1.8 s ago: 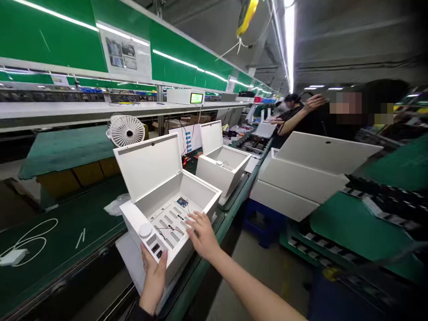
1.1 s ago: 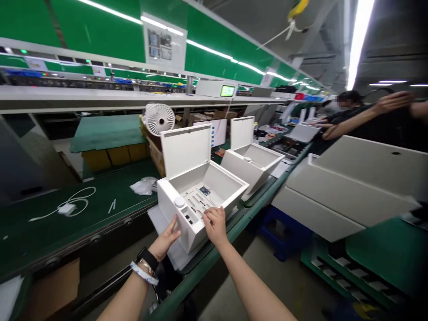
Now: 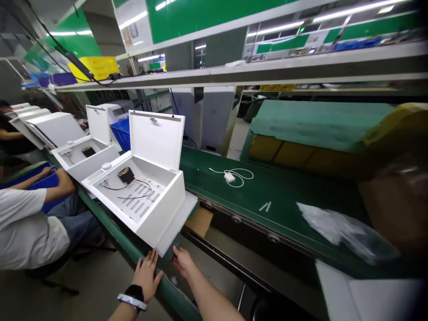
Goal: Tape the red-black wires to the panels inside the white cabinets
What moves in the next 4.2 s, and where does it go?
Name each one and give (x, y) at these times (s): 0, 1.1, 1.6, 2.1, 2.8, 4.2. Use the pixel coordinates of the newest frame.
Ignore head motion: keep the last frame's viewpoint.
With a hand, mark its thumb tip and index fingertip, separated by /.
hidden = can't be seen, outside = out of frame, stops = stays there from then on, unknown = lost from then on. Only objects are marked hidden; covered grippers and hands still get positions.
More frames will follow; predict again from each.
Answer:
white metal cabinet with open lid and lock: (137, 183) (216, 230) (223, 233) (248, 244) (259, 258) (266, 254)
thin circuit board lead: hidden (260, 269) (260, 269) (253, 266) (248, 259) (285, 307)
left hand: (160, 271)/(157, 252) (174, 313)/(181, 296) unknown
right hand: (172, 245)/(172, 248) outside outside (248, 256)/(255, 265) (246, 258)/(242, 257) (298, 289)/(296, 285)

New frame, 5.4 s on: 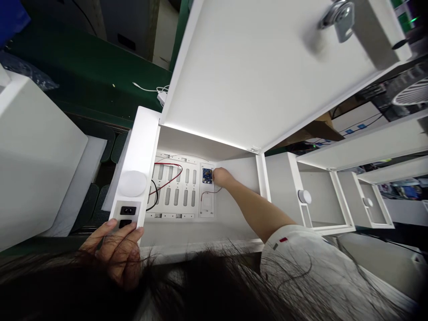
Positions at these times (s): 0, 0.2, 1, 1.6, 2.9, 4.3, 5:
tape roll with yellow core: hidden hidden hidden (66, 291) (229, 228) (224, 239) (177, 222)
left hand: (131, 245)/(139, 230) (130, 245)/(139, 230) (126, 241)/(138, 230) (175, 190)/(174, 179) (240, 217)/(240, 207) (226, 235)/(223, 239) (174, 216)/(172, 205)
right hand: (216, 180)/(215, 179) (214, 182)/(213, 179) (214, 180)/(211, 177) outside/(224, 304) (252, 227)/(248, 228) (256, 234)/(246, 235) (212, 196)/(209, 194)

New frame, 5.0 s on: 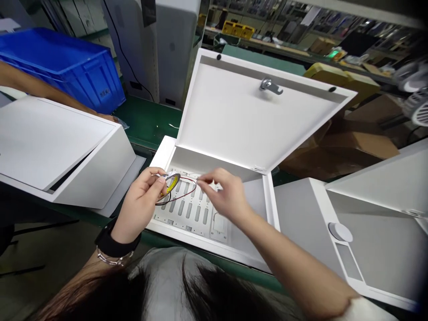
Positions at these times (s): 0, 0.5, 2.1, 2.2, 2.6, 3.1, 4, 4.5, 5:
tape roll with yellow core: (169, 185) (160, 189) (164, 188) (164, 188) (171, 186) (191, 201) (184, 201) (171, 191) (171, 189)
left hand: (166, 179)/(168, 177) (155, 191)/(152, 179) (158, 192)/(153, 177) (159, 192)/(155, 176) (172, 195)/(170, 176) (194, 207)/(200, 185) (192, 196)/(193, 200) (170, 189)/(168, 185) (170, 190)/(169, 186)
right hand: (198, 186)/(197, 186) (176, 190)/(177, 189) (175, 189)/(178, 188) (173, 194)/(176, 191) (180, 189)/(184, 189) (205, 202)/(198, 202) (200, 200)/(200, 206) (197, 203)/(196, 198) (191, 200)/(190, 199)

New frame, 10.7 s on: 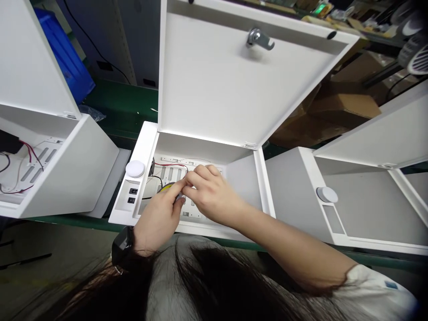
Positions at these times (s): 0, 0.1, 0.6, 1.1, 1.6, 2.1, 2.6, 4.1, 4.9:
tape roll with yellow core: (173, 192) (173, 192) (174, 192) (170, 188) (161, 188) (132, 207) (109, 229) (110, 218) (82, 275)
left hand: (183, 197)/(190, 179) (184, 196)/(191, 179) (182, 191)/(182, 194) (166, 182)/(168, 179) (144, 177)/(161, 182) (115, 185)/(159, 163) (109, 184)/(128, 149) (122, 191)/(135, 166) (90, 237)/(93, 162)
right hand: (188, 190)/(186, 193) (188, 189)/(188, 194) (190, 189)/(188, 193) (201, 170)/(200, 157) (200, 188)/(199, 186) (199, 187)/(197, 181) (199, 190)/(198, 188) (199, 185)/(201, 183) (141, 245)/(133, 228)

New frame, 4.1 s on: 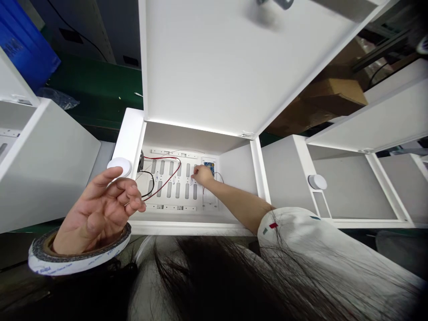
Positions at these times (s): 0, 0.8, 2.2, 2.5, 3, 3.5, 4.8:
red-black wire pair: (178, 164) (178, 164) (178, 164) (178, 164) (178, 164) (166, 174) (169, 167)
right hand: (192, 177)/(194, 175) (130, 273)/(117, 253) (161, 174)/(159, 174) (161, 174)/(158, 174) (160, 172)/(158, 174) (161, 179)/(160, 179) (177, 177)/(176, 177)

